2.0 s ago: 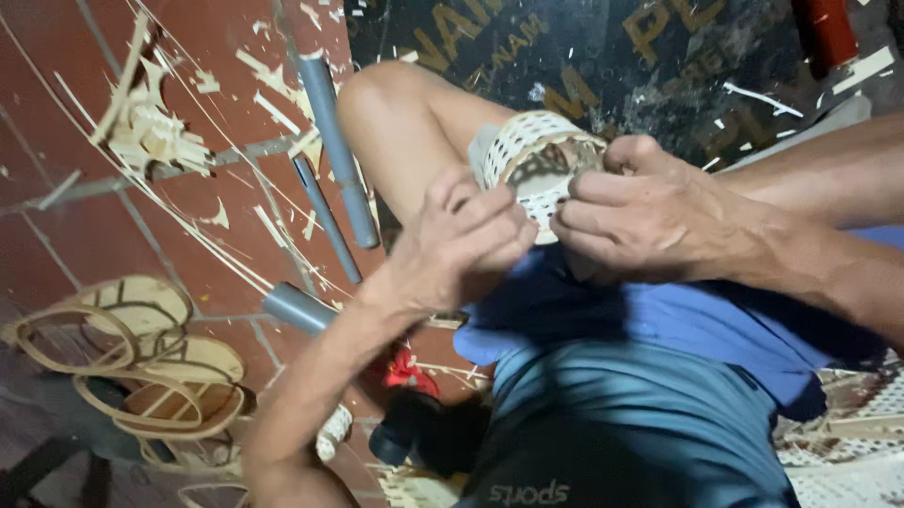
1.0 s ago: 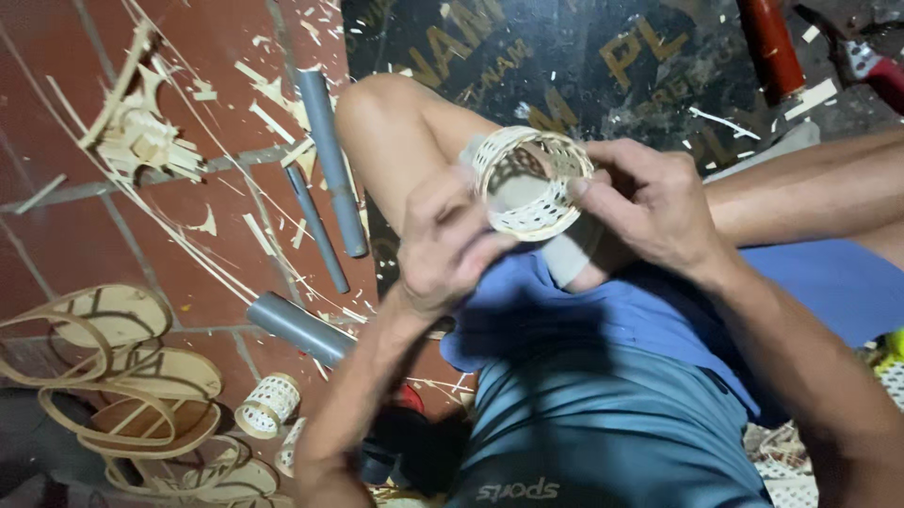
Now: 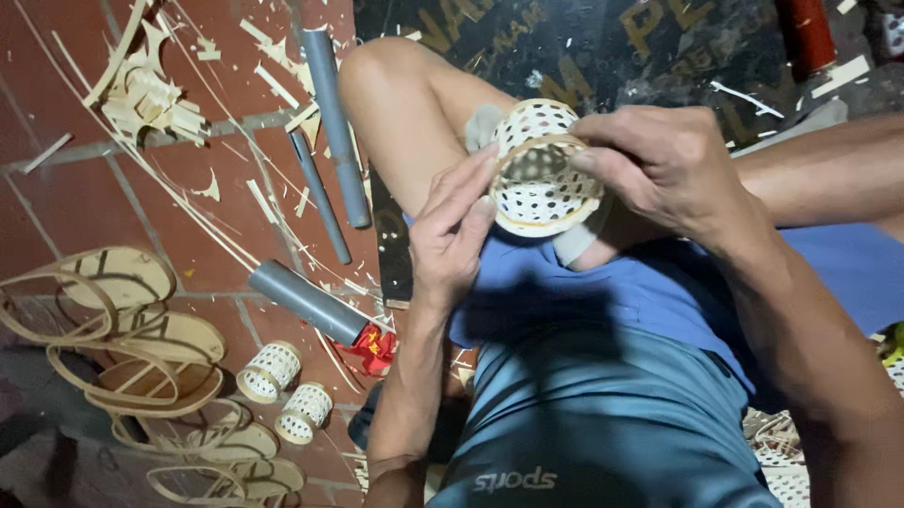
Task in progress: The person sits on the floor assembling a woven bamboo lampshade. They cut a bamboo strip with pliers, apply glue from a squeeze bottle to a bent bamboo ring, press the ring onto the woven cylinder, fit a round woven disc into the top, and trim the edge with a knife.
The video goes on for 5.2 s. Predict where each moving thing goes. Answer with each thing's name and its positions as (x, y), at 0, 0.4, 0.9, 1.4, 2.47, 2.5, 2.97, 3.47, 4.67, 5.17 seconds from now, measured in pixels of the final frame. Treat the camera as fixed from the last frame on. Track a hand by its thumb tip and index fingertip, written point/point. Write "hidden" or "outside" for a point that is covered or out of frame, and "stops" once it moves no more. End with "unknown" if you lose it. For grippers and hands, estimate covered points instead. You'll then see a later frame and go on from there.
woven bamboo cylinder: (542, 167) (538, 155) (644, 27) (650, 19) (670, 28) (668, 26) (648, 38) (652, 33) (614, 88) (644, 74)
round woven disc: hidden hidden outside outside outside outside outside outside (677, 65) (659, 114)
left hand: (489, 199)/(491, 160) (480, 190)/(481, 154) (605, 20)/outside (610, 19)/outside outside outside (621, 0)/outside (605, 7)/outside (604, 35)/(618, 2) (601, 92)/(605, 56)
right hand: (576, 153)/(576, 131) (592, 179)/(597, 128) (698, 9)/outside outside outside outside outside outside (729, 71)/(725, 52) (711, 120)/(709, 105)

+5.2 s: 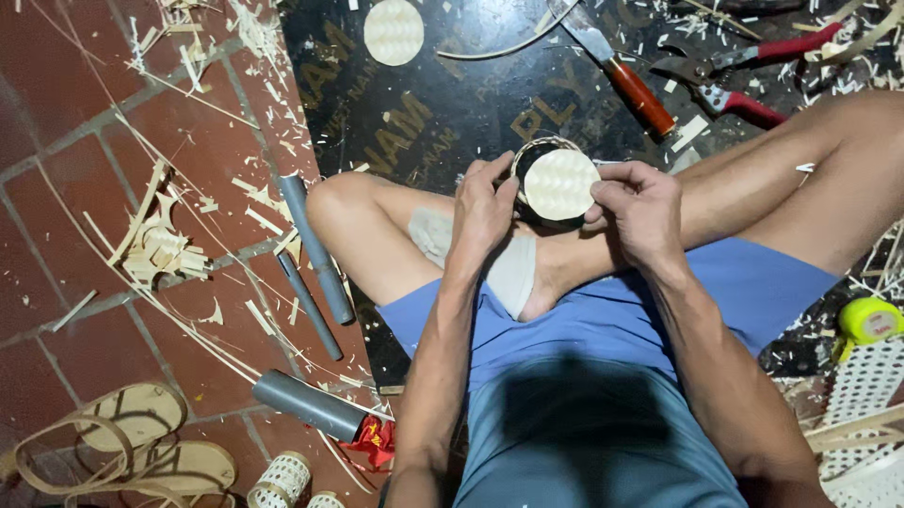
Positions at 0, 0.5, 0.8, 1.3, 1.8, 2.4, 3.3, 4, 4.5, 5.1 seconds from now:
woven bamboo cylinder: (538, 158) (551, 184) (554, 183) (556, 182) (557, 181) (556, 180) (543, 162) (554, 117) stops
round woven disc: (561, 183) (553, 176) (555, 175) (556, 173) (557, 173) (557, 172) (544, 148) (552, 102) (554, 106) (556, 110)
left hand: (510, 177)/(507, 151) (514, 179)/(519, 158) (523, 186)/(521, 160) (545, 194)/(522, 174) (541, 191)/(524, 177) (544, 193)/(525, 154) (531, 135)/(519, 114) (550, 73)/(542, 44) stops
right hand: (597, 181)/(593, 170) (584, 179)/(591, 172) (586, 177)/(593, 165) (560, 185)/(581, 164) (562, 180)/(585, 164) (551, 177)/(575, 143) (548, 117)/(574, 90) (541, 37)/(539, 27) (544, 40)/(537, 25) (549, 53)/(531, 19)

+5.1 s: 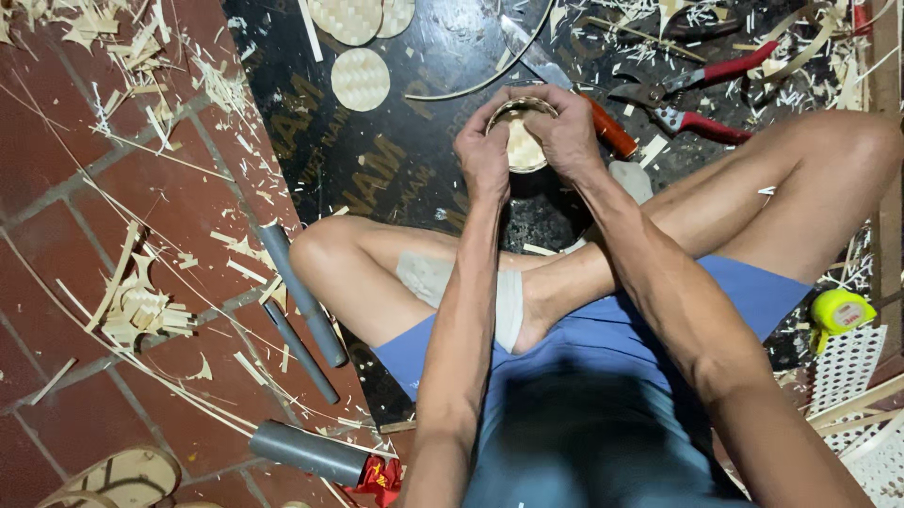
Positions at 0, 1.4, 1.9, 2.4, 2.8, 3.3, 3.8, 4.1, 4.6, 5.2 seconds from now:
woven bamboo cylinder: (524, 147) (553, 192) (533, 182) (495, 172) (495, 172) (488, 171) (491, 190) (486, 173) stops
round woven disc: (523, 141) (528, 34) (435, 81) stops
curved bamboo strip: hidden hidden hidden (649, 124) (641, 140) (525, 138) (527, 131) stops
left hand: (510, 104)/(506, 78) (515, 156)/(521, 133) (498, 133)/(507, 139) (445, 126)/(455, 144) (462, 181)/(443, 169) (458, 179)/(452, 167) (457, 181)/(453, 170) (438, 162)/(440, 155) (456, 182)/(456, 176) (454, 191)/(454, 180)
right hand: (510, 94)/(490, 64) (616, 18)/outside (597, 215)/(588, 198) (823, 45)/(788, 59) (768, 92)/(736, 81) (607, 84)/(609, 67) (504, 188)/(512, 138) (497, 199)/(508, 153) (511, 186)/(504, 159) (516, 191)/(518, 158)

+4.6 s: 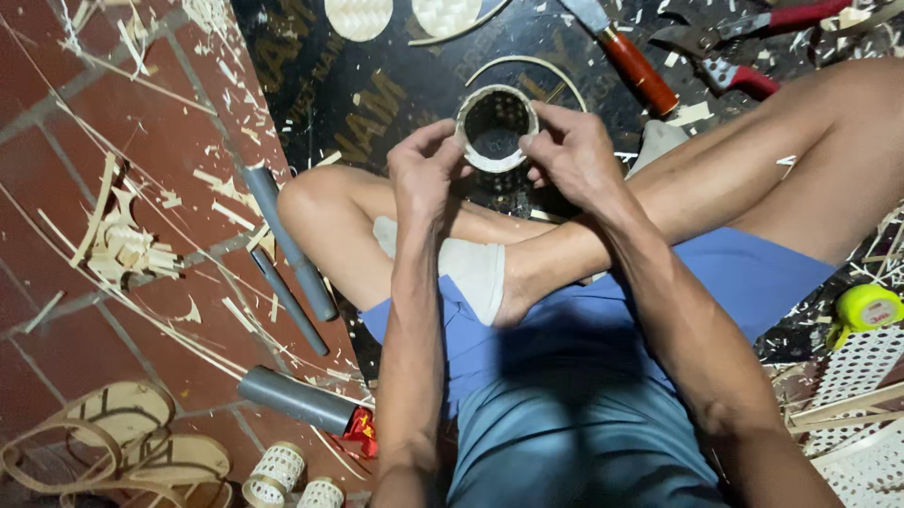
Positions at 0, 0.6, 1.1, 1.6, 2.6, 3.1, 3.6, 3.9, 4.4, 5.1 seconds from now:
woven bamboo cylinder: (497, 131) (499, 131) (493, 118) (481, 97) (489, 135) (511, 113) (498, 138) stops
curved bamboo strip: (548, 65) (548, 65) (548, 65) (524, 58) (481, 46) (710, 108) (619, 135) (573, 177) (568, 214) (513, 189)
left hand: (461, 134)/(462, 126) (459, 144)/(460, 131) (447, 116)/(438, 97) (432, 91)/(426, 76) (463, 129)/(440, 97) (468, 101)/(474, 90) (451, 124)/(466, 103) (438, 131)/(449, 109) (447, 164)/(464, 154) (371, 165)/(379, 134)
right hand: (523, 142)/(519, 110) (528, 150)/(534, 110) (539, 95)/(524, 116) (520, 40)/(516, 77) (501, 28)/(490, 12) outside/(765, 0) (768, 50)/(697, 95) (692, 88)/(647, 133) (676, 105)/(643, 136) (674, 35)/(643, 59)

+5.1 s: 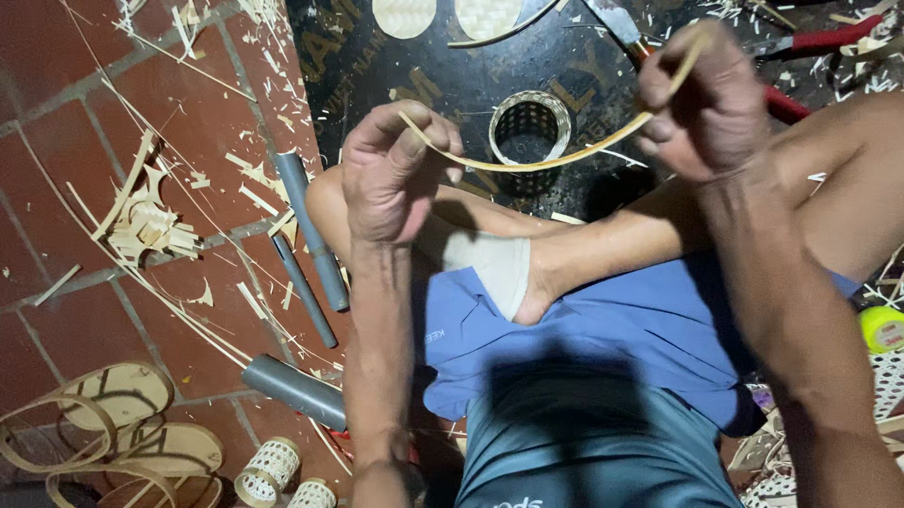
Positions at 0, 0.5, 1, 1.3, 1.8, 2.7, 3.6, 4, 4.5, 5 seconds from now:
curved bamboo strip: (565, 159) (554, 157) (543, 110) (549, 112) (549, 114) (535, 117) (532, 116) (532, 118) (534, 122) (530, 135)
left hand: (416, 146)/(426, 118) (487, 228)/(515, 207) (510, 202)/(522, 183) (515, 180)/(512, 180) (522, 176)/(521, 174) (515, 193)/(523, 183) (518, 194)/(518, 190) (517, 194)/(528, 183) (517, 198)/(529, 182) (515, 198)/(513, 196)
right hand: (707, 48)/(677, 69) (619, 210)/(615, 192) (570, 212)/(564, 191) (579, 214)/(572, 197) (581, 210)/(570, 192) (556, 209)/(553, 192) (545, 178)/(544, 167) (564, 182)/(552, 184) (563, 200)/(565, 186) (572, 193)/(579, 186)

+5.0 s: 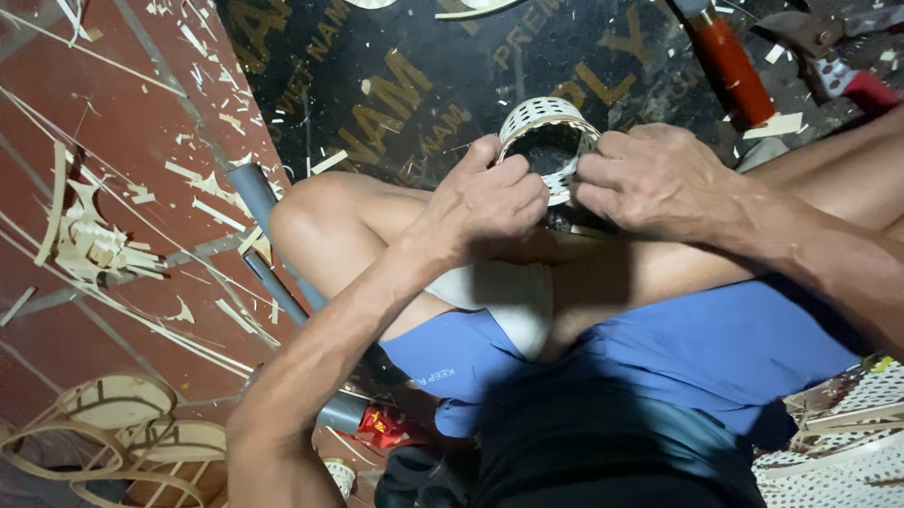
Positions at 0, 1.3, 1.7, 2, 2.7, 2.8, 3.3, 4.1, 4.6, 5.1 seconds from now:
woven bamboo cylinder: (547, 148) (552, 147) (550, 150) (548, 152) (555, 137) (554, 139) (566, 143) (559, 146) (558, 138) (564, 133)
curved bamboo strip: (547, 121) (555, 113) (551, 110) (550, 112) (553, 86) (549, 88) (559, 92) (564, 97) (560, 90) (567, 84)
left hand: (529, 206)/(527, 206) (535, 209)/(530, 202) (526, 204)/(515, 199) (528, 201)/(514, 201) (529, 123)/(509, 89) (528, 109)/(515, 80) (540, 111)/(541, 96) (523, 123)/(518, 101) (530, 169)/(519, 95) (537, 157)/(510, 94)
right hand: (600, 198)/(609, 192) (591, 208)/(585, 192) (579, 207)/(593, 197) (580, 209)/(586, 196) (587, 105)/(581, 77) (573, 112)/(576, 84) (566, 96)/(571, 86) (593, 121)/(597, 92) (598, 138)/(595, 91) (585, 150)/(607, 65)

